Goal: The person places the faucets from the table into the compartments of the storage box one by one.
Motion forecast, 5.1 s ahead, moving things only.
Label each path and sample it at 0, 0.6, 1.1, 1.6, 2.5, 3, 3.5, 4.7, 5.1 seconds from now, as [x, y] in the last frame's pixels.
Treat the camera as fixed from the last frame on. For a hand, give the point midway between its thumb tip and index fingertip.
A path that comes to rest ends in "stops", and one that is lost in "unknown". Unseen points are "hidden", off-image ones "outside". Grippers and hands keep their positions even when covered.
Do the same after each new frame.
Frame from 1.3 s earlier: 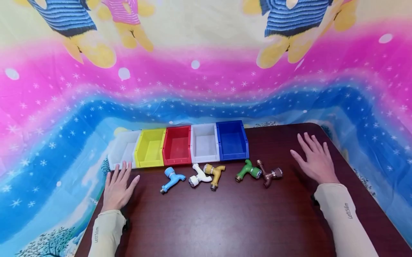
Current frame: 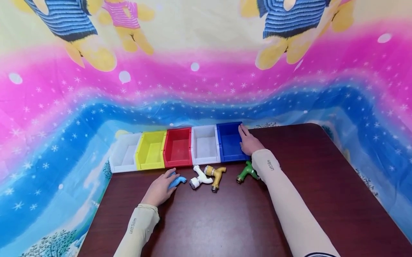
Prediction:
light blue faucet: [175, 181] [174, 181] [167, 172] [151, 157] [134, 147] [134, 148] [132, 149] [132, 151] [133, 152]
left hand: [180, 182] [178, 183] [170, 173] [154, 158] [136, 147] [137, 147] [135, 148] [134, 150] [135, 151]

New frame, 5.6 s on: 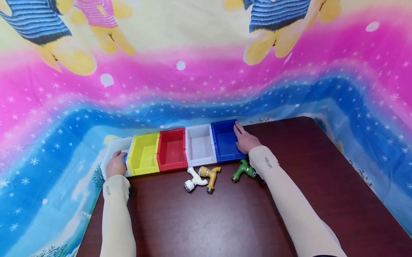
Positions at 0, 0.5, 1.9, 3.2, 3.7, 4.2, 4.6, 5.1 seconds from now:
left hand: [126, 157] [126, 157] [128, 157] [181, 157] [204, 179] stops

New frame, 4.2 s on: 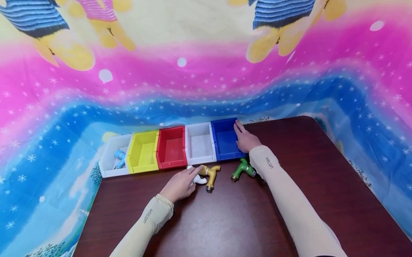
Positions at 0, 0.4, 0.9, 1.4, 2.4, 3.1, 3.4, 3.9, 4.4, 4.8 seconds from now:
white faucet: [197, 178] [198, 177] [200, 174] [197, 169] [190, 159] [186, 156] [183, 155] [180, 153] [157, 145] [146, 145]
left hand: [201, 177] [201, 176] [202, 175] [200, 172] [194, 160] [193, 157] [185, 154] [179, 150] [158, 142] [145, 142]

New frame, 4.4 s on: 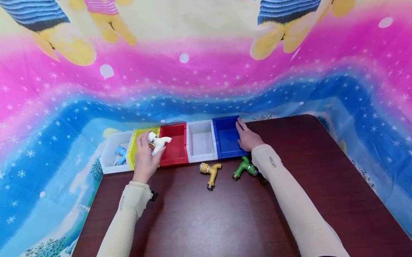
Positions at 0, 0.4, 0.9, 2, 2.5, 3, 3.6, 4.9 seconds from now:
white faucet: [158, 143] [147, 142] [146, 145] [146, 146] stops
left hand: [159, 139] [146, 139] [145, 141] [147, 144] [148, 145] [149, 147] [153, 150] [154, 150]

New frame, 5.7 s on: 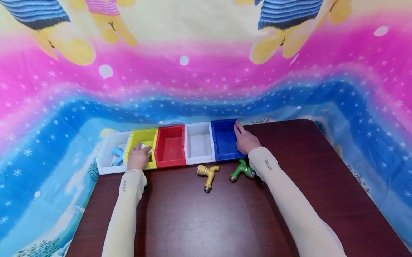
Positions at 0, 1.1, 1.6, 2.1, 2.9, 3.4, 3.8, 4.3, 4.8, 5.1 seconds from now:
yellow faucet: [209, 174] [209, 174] [209, 174] [208, 171] [207, 171] [207, 170] [203, 158] [187, 141] [173, 137] [171, 138]
left hand: [152, 150] [166, 138] [217, 171] [218, 175] [213, 179] [213, 178] [210, 169] [196, 152] [182, 146] [180, 147]

